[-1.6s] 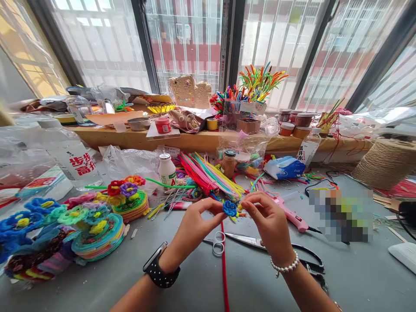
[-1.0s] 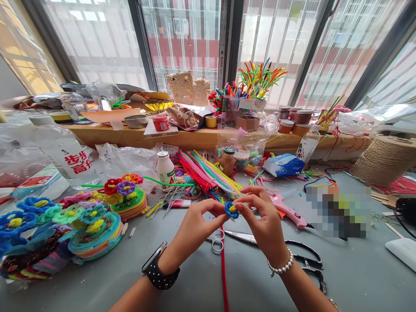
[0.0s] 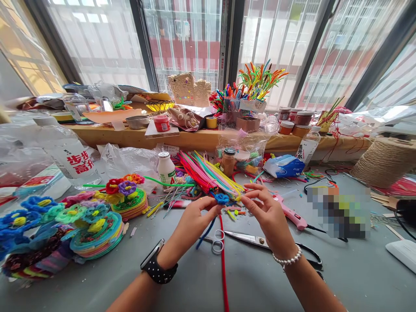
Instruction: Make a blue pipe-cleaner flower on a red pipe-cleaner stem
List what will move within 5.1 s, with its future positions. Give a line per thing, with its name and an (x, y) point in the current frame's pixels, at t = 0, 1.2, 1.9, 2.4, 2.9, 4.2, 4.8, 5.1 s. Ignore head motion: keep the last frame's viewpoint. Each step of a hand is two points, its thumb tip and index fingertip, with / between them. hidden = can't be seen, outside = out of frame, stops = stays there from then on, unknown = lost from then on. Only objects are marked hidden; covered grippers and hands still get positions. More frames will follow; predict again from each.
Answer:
blue pipe-cleaner flower: (222, 199) (204, 189) (203, 188) (204, 189) (210, 197) (253, 194) (252, 190) (254, 187)
pink hot glue gun: (286, 211) (286, 211) (277, 204) (284, 200) (294, 191) (308, 187) stops
left hand: (223, 206)/(224, 212) (218, 199)/(217, 199) (218, 197)/(214, 199) (217, 196)/(215, 199) (215, 204)/(210, 209) (248, 196)/(250, 196) (249, 191)/(249, 191) (249, 192)/(251, 190)
right hand: (243, 199)/(242, 201) (299, 204)/(288, 200) (278, 213)/(280, 210) (285, 210)/(288, 202) (289, 199)/(292, 198) (296, 192)/(294, 195) stops

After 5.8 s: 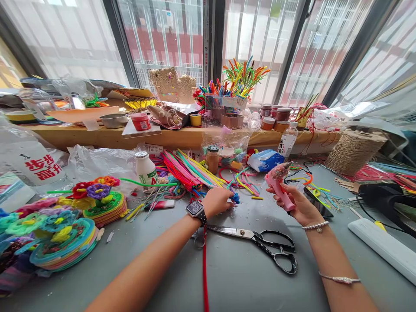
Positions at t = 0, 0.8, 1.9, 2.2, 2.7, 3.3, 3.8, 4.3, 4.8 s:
blue pipe-cleaner flower: (235, 198) (232, 191) (219, 182) (184, 184) (160, 198) (156, 197) (155, 189) (204, 187) (213, 206)
pink hot glue gun: (276, 180) (273, 181) (269, 183) (264, 186) (264, 182) (259, 182) (251, 184) (257, 182) (254, 186)
left hand: (233, 205)/(232, 202) (230, 196)/(228, 197) (228, 190)/(224, 191) (196, 191)/(195, 190) (171, 197)/(163, 206) (166, 197)/(158, 208) (165, 193)/(156, 194) (199, 192)/(199, 193) (206, 207)/(210, 213)
right hand: (280, 184)/(272, 185) (274, 186)/(268, 188) (270, 188)/(264, 190) (265, 191)/(261, 194) (263, 193)/(268, 192) (257, 194)/(262, 189) (249, 197)/(256, 187) (255, 194)/(262, 188) (254, 198)/(262, 188)

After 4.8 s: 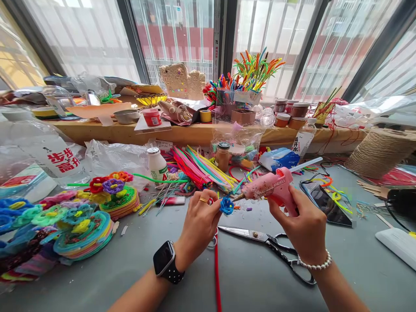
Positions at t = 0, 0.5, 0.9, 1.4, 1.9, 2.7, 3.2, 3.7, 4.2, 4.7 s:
blue pipe-cleaner flower: (226, 205) (220, 207) (223, 202) (225, 200) (225, 198) (225, 199) (225, 199) (225, 199) (189, 178) (188, 175)
pink hot glue gun: (272, 186) (271, 186) (272, 186) (271, 185) (271, 185) (271, 186) (271, 188) (272, 188) (278, 178) (277, 186)
left hand: (220, 207)/(223, 212) (214, 207)/(223, 198) (215, 207)/(220, 209) (218, 208)/(222, 206) (218, 208)/(222, 206) (218, 208)/(221, 205) (218, 208)/(222, 204) (219, 208)/(222, 205) (194, 190)/(198, 189) (194, 187)/(194, 186)
right hand: (272, 199)/(281, 189) (271, 200)/(282, 188) (271, 200)/(282, 189) (273, 199)/(282, 188) (273, 200)/(282, 188) (274, 201)/(282, 186) (276, 202)/(282, 190) (276, 201)/(283, 189) (276, 193)/(286, 186) (284, 195)/(278, 197)

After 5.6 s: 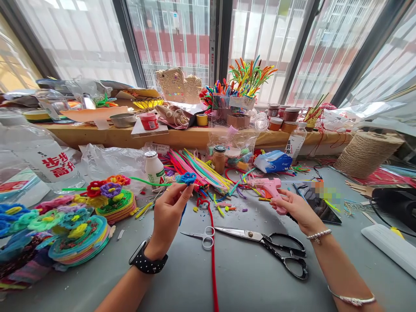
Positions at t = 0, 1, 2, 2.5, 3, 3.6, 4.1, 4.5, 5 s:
blue pipe-cleaner flower: (187, 179) (180, 176) (179, 175) (181, 176) (181, 176) (181, 176) (182, 179) (181, 185) (181, 184)
pink hot glue gun: (269, 188) (253, 179) (275, 175) (261, 189) (277, 193) (269, 211) stops
left hand: (193, 190)/(194, 190) (188, 185)/(189, 186) (187, 185)/(188, 186) (188, 185)/(189, 186) (187, 185)/(188, 188) (187, 185)/(189, 188) (190, 186)/(188, 202) (209, 201)/(192, 203) (208, 202)/(191, 202)
right hand: (271, 199)/(270, 192) (252, 181)/(247, 183) (276, 181)/(272, 181) (265, 195)/(264, 201) (284, 202)/(282, 207) (280, 199)/(286, 204) (265, 155)/(248, 165) (236, 168)/(211, 180) (239, 174)/(207, 182)

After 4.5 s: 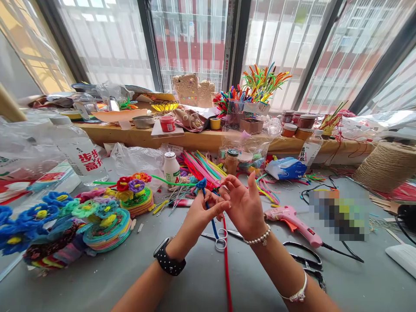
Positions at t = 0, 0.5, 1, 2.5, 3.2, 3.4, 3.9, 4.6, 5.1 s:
blue pipe-cleaner flower: (201, 185) (200, 184) (201, 189) (201, 187) (201, 187) (201, 185) (198, 184) (172, 172) (179, 174)
left hand: (228, 202)/(210, 202) (226, 203)/(209, 202) (225, 205)/(211, 207) (226, 204)/(209, 205) (225, 204)/(210, 206) (226, 204)/(212, 206) (220, 203)/(211, 204) (201, 184)/(183, 187) (199, 187)/(185, 192)
right hand: (254, 172)/(231, 181) (259, 178)/(227, 184) (236, 205)/(217, 194) (258, 178)/(231, 179) (255, 177)/(231, 179) (251, 177)/(229, 182) (244, 180)/(219, 189) (210, 208)/(208, 211) (212, 208)/(207, 207)

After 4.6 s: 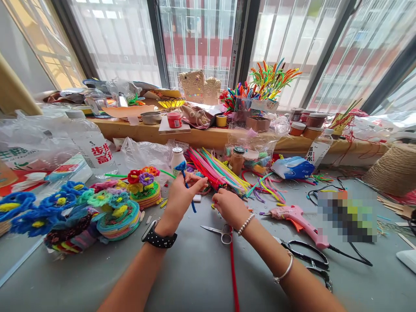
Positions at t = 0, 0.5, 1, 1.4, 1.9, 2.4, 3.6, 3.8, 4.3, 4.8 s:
blue pipe-cleaner flower: (181, 166) (187, 169) (205, 176) (204, 176) (204, 175) (205, 176) (228, 186) (229, 188) (232, 190) (234, 192)
small yellow pipe-cleaner piece: (213, 206) hidden hidden hidden hidden (225, 196) (245, 178) (244, 185) (236, 188) hidden
left hand: (209, 179)/(191, 182) (207, 182)/(193, 186) (225, 196)/(208, 192) (225, 199)/(206, 194) (226, 195)/(213, 194) (225, 197)/(214, 196) (221, 192)/(226, 195) (221, 194)/(227, 193) (224, 195)/(230, 192) (225, 197)/(228, 194)
right hand: (217, 204)/(214, 206) (218, 204)/(213, 203) (224, 194)/(226, 198) (228, 186)/(228, 193) (226, 188)/(232, 200) (227, 185)/(234, 207) (248, 178)/(249, 181) (247, 182)/(245, 184) (240, 185)/(240, 190) (241, 187)/(241, 194)

